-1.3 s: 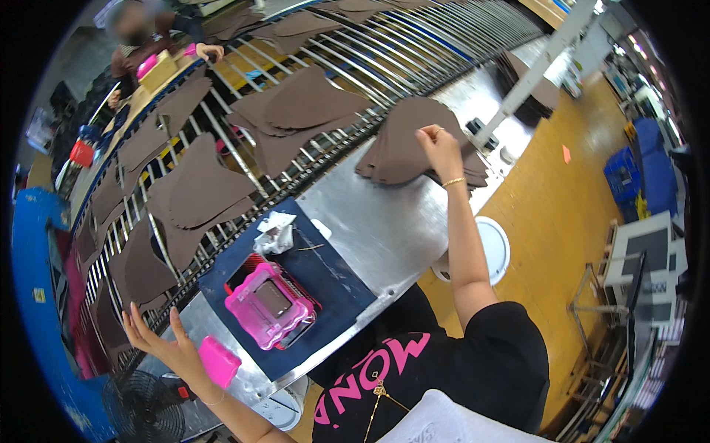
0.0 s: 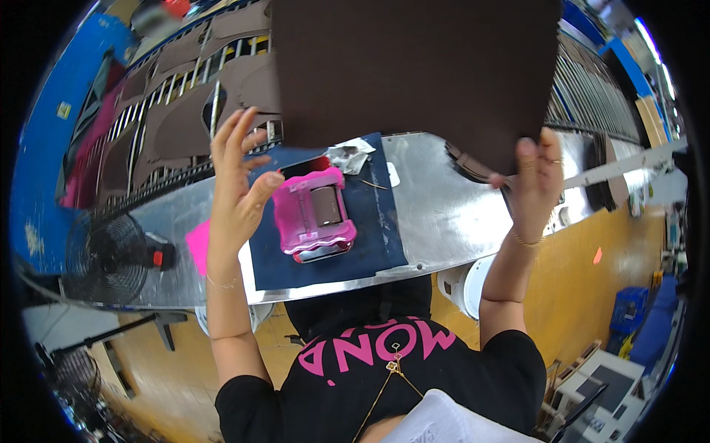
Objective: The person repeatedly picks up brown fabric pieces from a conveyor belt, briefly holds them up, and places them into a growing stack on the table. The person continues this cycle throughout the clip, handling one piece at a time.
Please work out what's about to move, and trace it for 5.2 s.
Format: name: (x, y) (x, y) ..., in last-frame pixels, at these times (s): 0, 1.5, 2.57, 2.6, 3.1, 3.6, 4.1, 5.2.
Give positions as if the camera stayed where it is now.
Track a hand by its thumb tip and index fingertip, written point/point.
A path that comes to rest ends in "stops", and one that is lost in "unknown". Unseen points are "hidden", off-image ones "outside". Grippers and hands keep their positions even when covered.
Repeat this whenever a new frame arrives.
brown fabric piece: (413, 72) (504, 124) (481, 74) stops
brown fabric piece: hidden hidden (487, 153) (487, 153) (487, 153) (515, 154) (426, 55) (398, 183)
left hand: (274, 162)/(260, 125) (365, 172)/(364, 156) (240, 185)/(230, 161) (238, 189)/(228, 165) (254, 187)/(241, 165) (247, 201)/(237, 176) (283, 157)/(235, 114) (269, 209)/(270, 201)
right hand: (525, 140)/(522, 125) (529, 181)/(531, 172) (522, 105)/(528, 106) (523, 112)/(527, 113) (528, 194)/(545, 195) (545, 197)/(552, 189) (533, 146)/(525, 126) (435, 212)/(434, 202)

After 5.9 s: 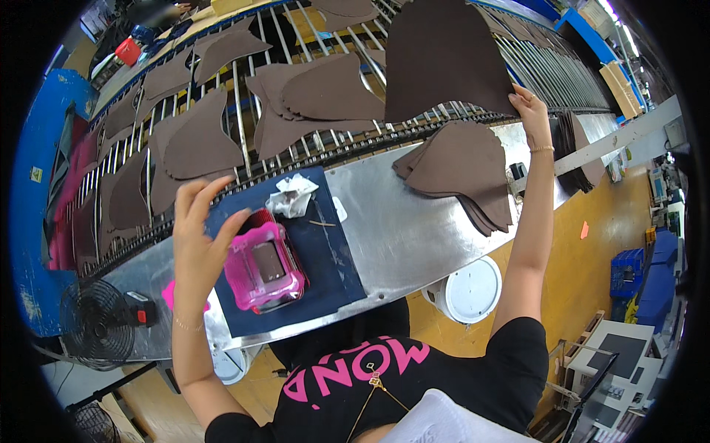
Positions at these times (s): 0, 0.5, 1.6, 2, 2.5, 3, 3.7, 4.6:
brown fabric piece: (444, 61) (441, 75) (423, 84) stops
brown fabric piece: (464, 161) (464, 161) (464, 161) (467, 160) (474, 162) (257, 129) (188, 195) (461, 185)
left hand: (238, 217)/(222, 182) (178, 241)/(159, 221) (177, 253)/(160, 234) (176, 266)/(160, 248) (168, 261)/(155, 244) (178, 255)/(175, 229) (133, 308)/(133, 305) (310, 170)/(309, 162)
right hand: (508, 95)/(508, 85) (490, 90)/(489, 83) (489, 192)/(505, 193) (484, 191)/(503, 193) (505, 199)/(508, 193) (386, 175)/(379, 157) (275, 250)/(270, 236) (466, 223)/(470, 226)

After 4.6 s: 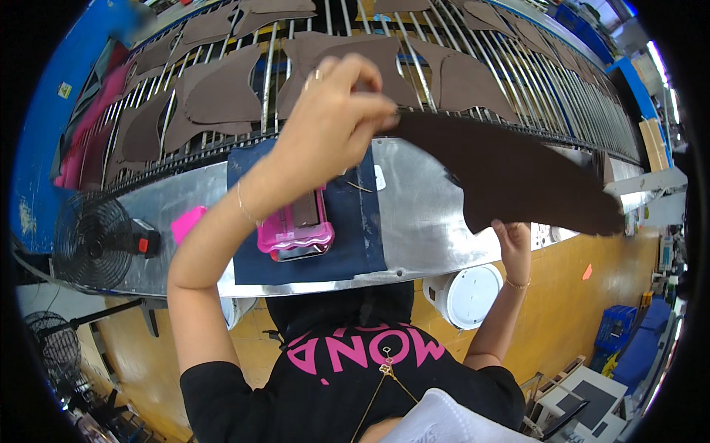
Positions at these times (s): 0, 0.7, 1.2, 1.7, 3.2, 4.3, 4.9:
brown fabric piece: (510, 177) (481, 55) (465, 70) (448, 69) (448, 69) (448, 69) hidden
brown fabric piece: (505, 164) (505, 164) (505, 164) (505, 164) (196, 124) (479, 186) (427, 92)
left hand: (382, 121)/(385, 114) (391, 13)/outside (173, 182)/(146, 151) (192, 174)/(170, 144) (121, 217)/(122, 213) (356, 178)/(356, 170) (472, 45)/(471, 29)
right hand: (495, 223)/(498, 226) (499, 103)/(498, 100) (487, 92)/(485, 93) (516, 201)/(528, 206) (302, 184)/(305, 156) (484, 224)/(493, 231) (427, 127)/(435, 112)

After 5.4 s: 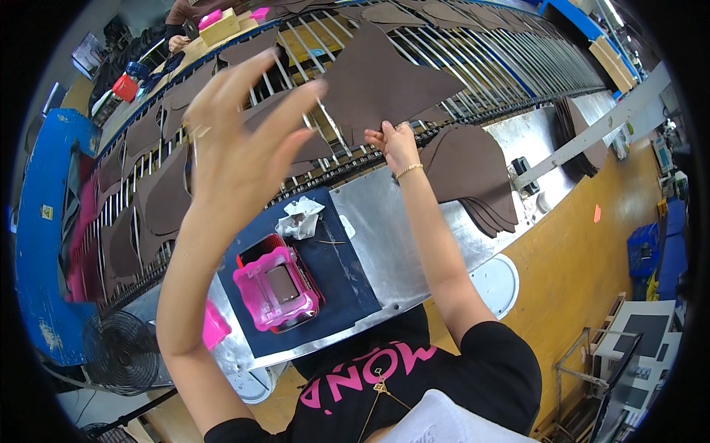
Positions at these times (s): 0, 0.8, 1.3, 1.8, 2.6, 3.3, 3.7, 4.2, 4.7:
brown fabric piece: (379, 83) (375, 100) stops
brown fabric piece: (468, 164) (468, 164) (468, 164) (409, 104) (204, 218) (410, 242) (441, 95) (441, 71) (444, 84)
left hand: (297, 133)/(316, 88) (166, 269)/(142, 253) (187, 270)/(164, 253) (229, 257)/(192, 229) (147, 325)/(148, 320) (296, 272)/(292, 266) (268, 239)/(258, 212) (208, 273)/(196, 255) (197, 270)/(192, 253)
right hand: (386, 121)/(385, 120) (433, 122)/(422, 136) (502, 199)/(518, 194) (492, 166)/(489, 158) (282, 272)/(279, 263) (468, 228)/(465, 225) (486, 137)/(484, 128) (458, 88)/(460, 89) (488, 171)/(504, 163)

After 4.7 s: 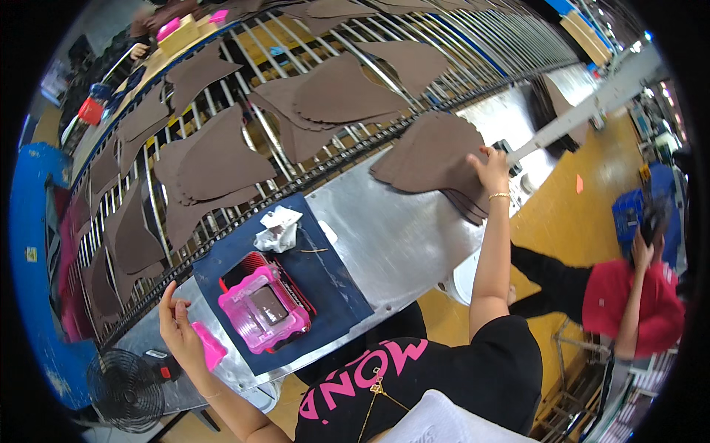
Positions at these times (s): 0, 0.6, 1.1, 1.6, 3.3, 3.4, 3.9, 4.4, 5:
brown fabric piece: (433, 153) (447, 159) (203, 141) (175, 182) (153, 208) (151, 207) (148, 197) (154, 256) (245, 291)
left hand: (181, 301)/(173, 284) (185, 315)/(180, 302) (158, 307)/(145, 265) (152, 316)/(144, 290) (138, 321)/(129, 301) (137, 323)/(129, 303) (142, 337)/(127, 315) (124, 381)/(119, 369) (199, 325)/(199, 330)
right hand: (467, 156)/(482, 146) (493, 173)/(498, 158) (371, 198)/(370, 157) (322, 229)/(310, 196) (311, 278)/(307, 253) (312, 279)/(301, 249) (313, 263)/(328, 242) (254, 304)/(247, 292) (345, 261)/(343, 262)

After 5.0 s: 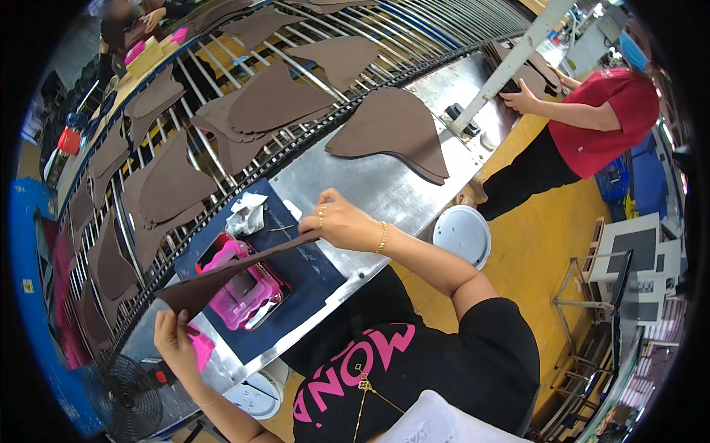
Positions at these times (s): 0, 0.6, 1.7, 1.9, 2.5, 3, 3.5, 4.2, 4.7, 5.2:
brown fabric piece: (222, 277) (352, 111) (313, 37) (332, 33) (328, 54) (328, 54) (328, 54) (328, 54) (328, 54) hidden
brown fabric piece: (390, 127) (390, 127) (390, 127) (390, 127) (390, 127) (390, 127) (192, 128) (145, 240) (318, 218) (359, 55)
left hand: (182, 313)/(183, 320) (215, 194)/(206, 193) (167, 6)/outside (108, 112)/(99, 71) (92, 283)/(62, 266) (133, 300)/(99, 284) (148, 270)/(126, 239) (132, 361)/(135, 357) (200, 294)/(197, 290) (234, 201)/(221, 181)
right hand: (309, 232)/(307, 233) (417, 164)/(424, 160) (351, 64)/(349, 64) (356, 56)/(356, 52) (381, 84)/(395, 84) (428, 157)/(442, 147) (297, 130)/(294, 126) (227, 271)/(218, 258) (344, 214)/(330, 211) (428, 70)/(419, 61)

